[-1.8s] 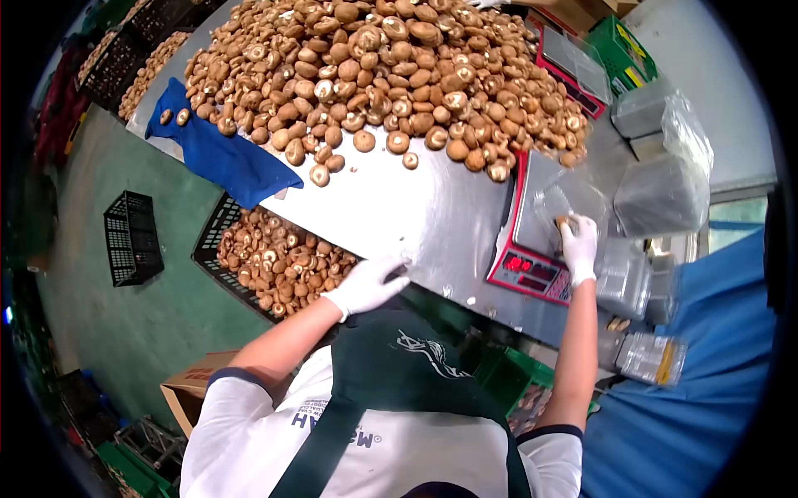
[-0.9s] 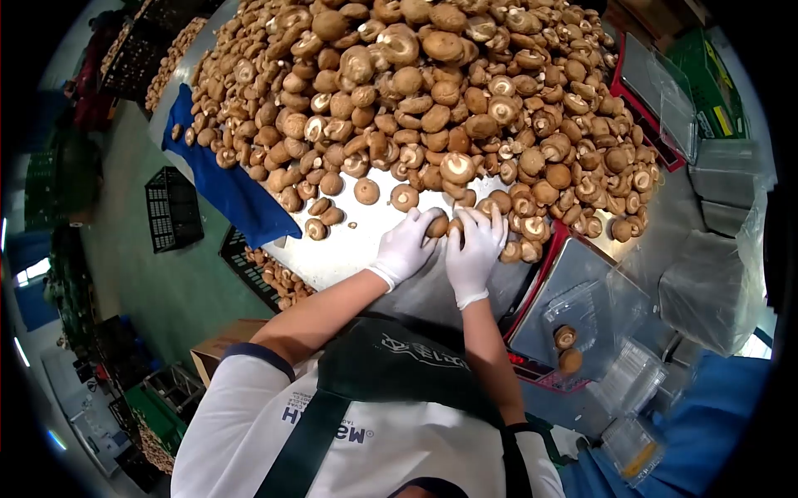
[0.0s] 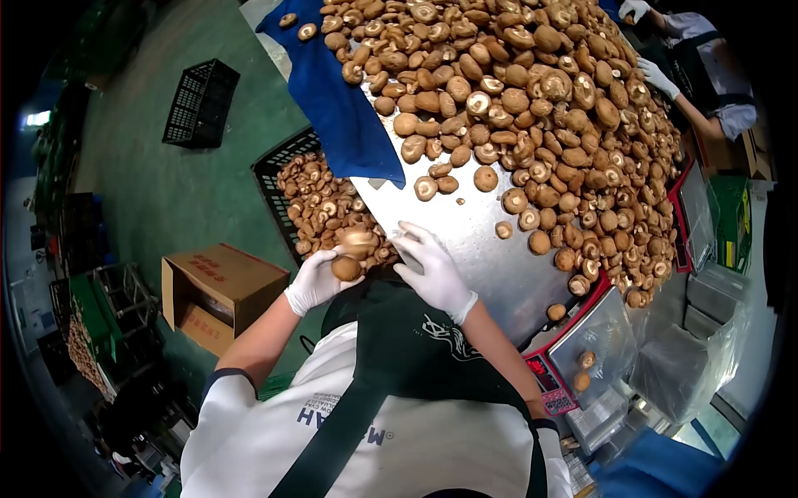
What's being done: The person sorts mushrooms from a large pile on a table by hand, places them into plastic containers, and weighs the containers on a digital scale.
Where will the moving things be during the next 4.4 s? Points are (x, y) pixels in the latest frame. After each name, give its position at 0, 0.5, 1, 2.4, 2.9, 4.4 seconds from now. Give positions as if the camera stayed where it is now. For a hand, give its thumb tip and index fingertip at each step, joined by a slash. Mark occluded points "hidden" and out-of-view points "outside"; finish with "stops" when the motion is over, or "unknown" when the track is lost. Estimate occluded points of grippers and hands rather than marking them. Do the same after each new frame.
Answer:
few brown mushrooms: (350, 256) (423, 201) (410, 237) (371, 208) (375, 239) (457, 256)
left hand: (338, 245)/(357, 249) (419, 218)/(408, 181) (413, 210)/(435, 210) (371, 184)/(395, 183) (379, 224)/(395, 217) (459, 243)/(478, 235)
right hand: (406, 261)/(402, 236) (433, 204)/(441, 176) (434, 247)/(443, 213) (519, 206)/(524, 194) (479, 230)/(486, 212) (521, 240)/(533, 233)

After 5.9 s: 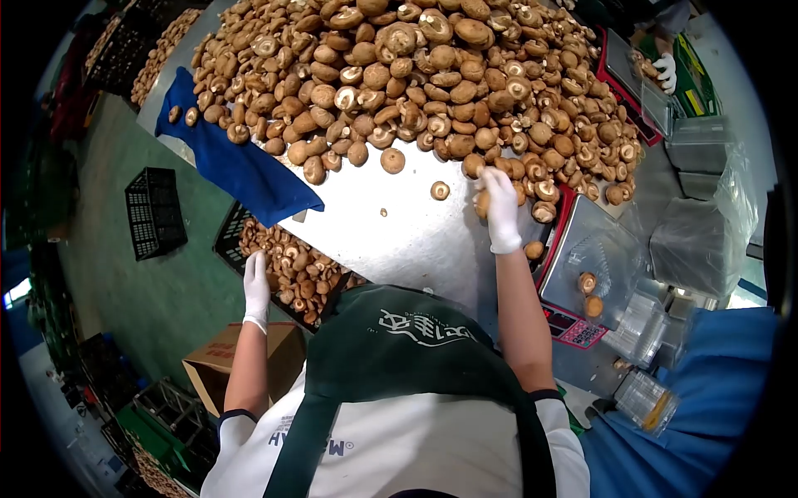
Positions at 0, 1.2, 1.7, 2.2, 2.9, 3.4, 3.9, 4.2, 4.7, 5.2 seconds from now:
handful of brown mushrooms: hidden (399, 261) (400, 261) (394, 251) (382, 240) (383, 240) (381, 241) (379, 249) (432, 258) (615, 270)
pair of brown mushrooms: hidden hidden hidden hidden (469, 219) (497, 237) (506, 233) (468, 207) (505, 265) (628, 292)
left hand: (259, 253)/(264, 250) (393, 239)/(418, 246) (393, 237)/(415, 245) (374, 221)/(414, 230) (366, 217)/(396, 221) (371, 219)/(396, 225) (369, 222)/(394, 225) (370, 231)/(391, 235) (426, 232)/(461, 245) (617, 287)/(634, 259)
right hand: (487, 170)/(476, 170) (460, 225)/(440, 211) (417, 264)/(418, 223) (512, 174)/(526, 150) (470, 228)/(480, 203) (513, 229)/(499, 216) (514, 225)/(504, 210) (460, 221)/(476, 198) (524, 263)/(499, 249) (628, 298)/(639, 285)

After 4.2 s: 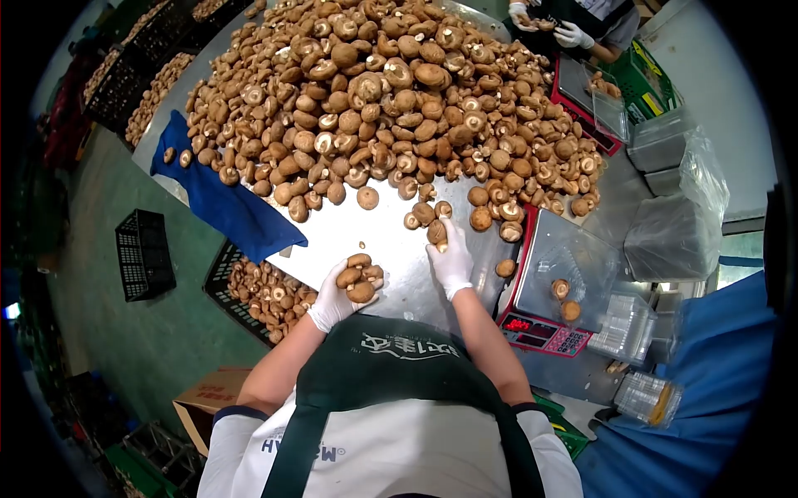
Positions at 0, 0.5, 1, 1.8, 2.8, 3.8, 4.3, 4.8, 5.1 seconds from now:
handful of brown mushrooms: (359, 278) (407, 280) (585, 272) (566, 276) stops
pair of brown mushrooms: (438, 233) (476, 279) (600, 288) hidden hidden hidden hidden hidden hidden
bunch of shiitake mushrooms: hidden hidden hidden hidden hidden (386, 216) (361, 254) (343, 260) (374, 259)
left hand: (349, 258)/(369, 262) (398, 252)/(431, 262) (587, 284)/(600, 255) (426, 273)/(435, 257) (429, 224)/(423, 192) (379, 221)/(383, 203) (349, 231)/(373, 224) (337, 235)/(350, 228) (363, 223)/(392, 231)
right hand: (431, 246)/(444, 224) (493, 275)/(468, 266) (601, 293)/(611, 280) (429, 163)/(436, 143) (434, 205)/(446, 176) (445, 213)/(453, 202) (369, 260)/(371, 241) (389, 209)/(389, 192) (377, 245)/(375, 227)

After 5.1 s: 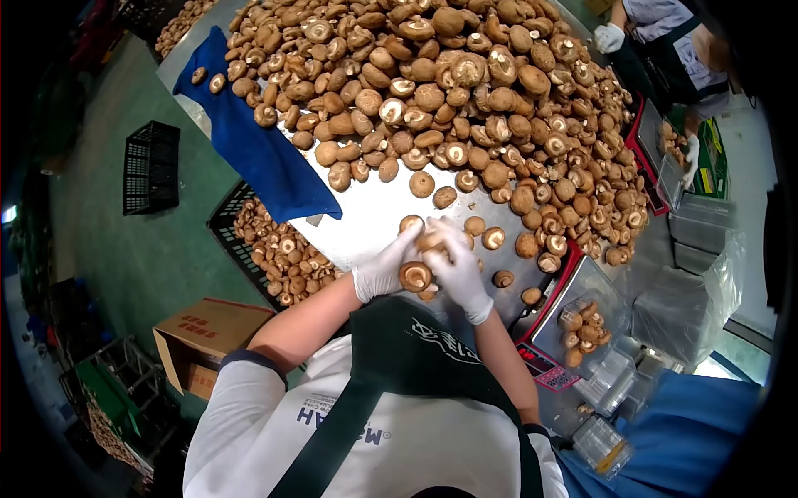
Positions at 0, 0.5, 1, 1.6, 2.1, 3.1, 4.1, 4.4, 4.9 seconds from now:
bunch of shiitake mushrooms: (419, 264) (392, 259) (391, 249) (405, 263) (423, 264) (307, 250) (404, 264) (394, 263) (400, 248)
two pale-gilled mushrooms: hidden hidden hidden (527, 200) (519, 250) hidden hidden hidden hidden
left hand: (417, 221)/(443, 235) (391, 228)/(414, 234) (390, 220)/(412, 225) (419, 249)/(429, 246) (438, 243)/(455, 247) (305, 235)/(320, 219) (417, 249)/(427, 250) (402, 247)/(416, 251) (409, 232)/(423, 232)
right hand: (428, 253)/(430, 230) (509, 176)/(505, 162) (457, 177)/(476, 157) (506, 214)/(517, 194) (542, 239)/(517, 225) (487, 253)/(504, 231) (505, 223)/(503, 210) (501, 203)/(496, 186) (481, 187)/(500, 184)

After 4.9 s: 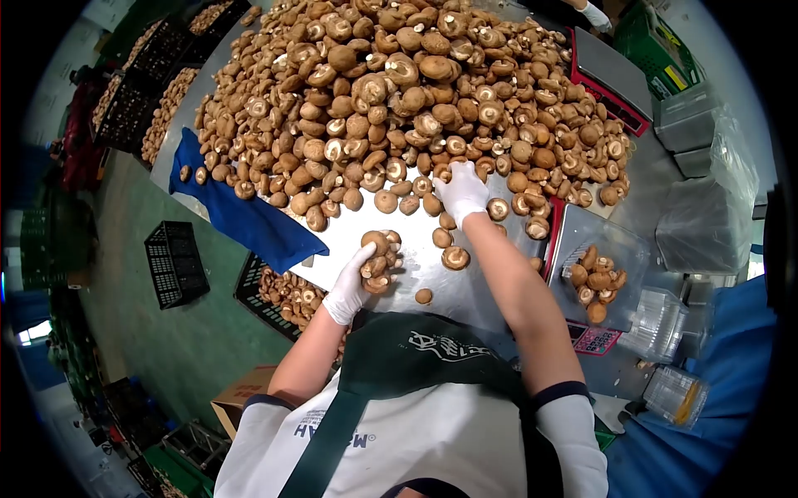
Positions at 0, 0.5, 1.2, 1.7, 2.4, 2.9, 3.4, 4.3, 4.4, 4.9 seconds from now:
bunch of shiitake mushrooms: (378, 261) (386, 257) (605, 262) (588, 273) stops
oval brown mushroom: hidden hidden hidden hidden hidden hidden (472, 320) (465, 300) (465, 299) (480, 314)
white-stemmed mushroom: hidden hidden hidden hidden hidden (499, 277) (499, 277) (499, 277) (499, 277) (500, 298)
left hand: (371, 243)/(390, 241) (394, 240)/(406, 235) (613, 282)/(627, 256) (608, 246)/(609, 231) (576, 288)/(579, 266) (556, 266)/(558, 255) (486, 307)/(485, 311) (458, 314)/(468, 280) (457, 311)/(466, 277) (447, 312)/(455, 286)
right hand: (435, 182)/(453, 173) (456, 192)/(467, 183) (616, 322)/(630, 314) (621, 310)/(630, 295) (616, 284)/(626, 269) (647, 302)/(652, 283) (511, 298)/(501, 284) (473, 320)/(492, 302) (477, 318)/(498, 302) (493, 311)/(512, 292)

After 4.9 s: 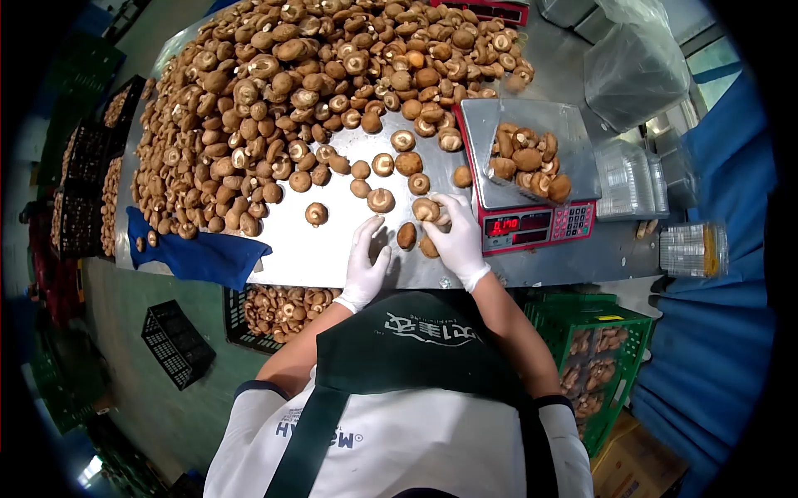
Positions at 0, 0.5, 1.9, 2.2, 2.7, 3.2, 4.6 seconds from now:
clear plastic clamshell container: (529, 154) (529, 154) (536, 158) (530, 165) (527, 169) (537, 169) (583, 188)
white-stemmed mushroom: (425, 209) (555, 166) hidden hidden hidden hidden hidden
left hand: (387, 250)/(381, 221) (453, 217)/(451, 194) (473, 144)/(484, 155) (485, 180)/(484, 178) (484, 196)/(487, 191) (463, 156)/(453, 138) (586, 150)/(599, 158)
right hand: (425, 225)/(433, 197) (557, 182)/(558, 161) (599, 159)/(588, 147) (565, 203)/(564, 194) (569, 201)/(566, 193) (582, 200)/(571, 198) (672, 198)/(671, 198)

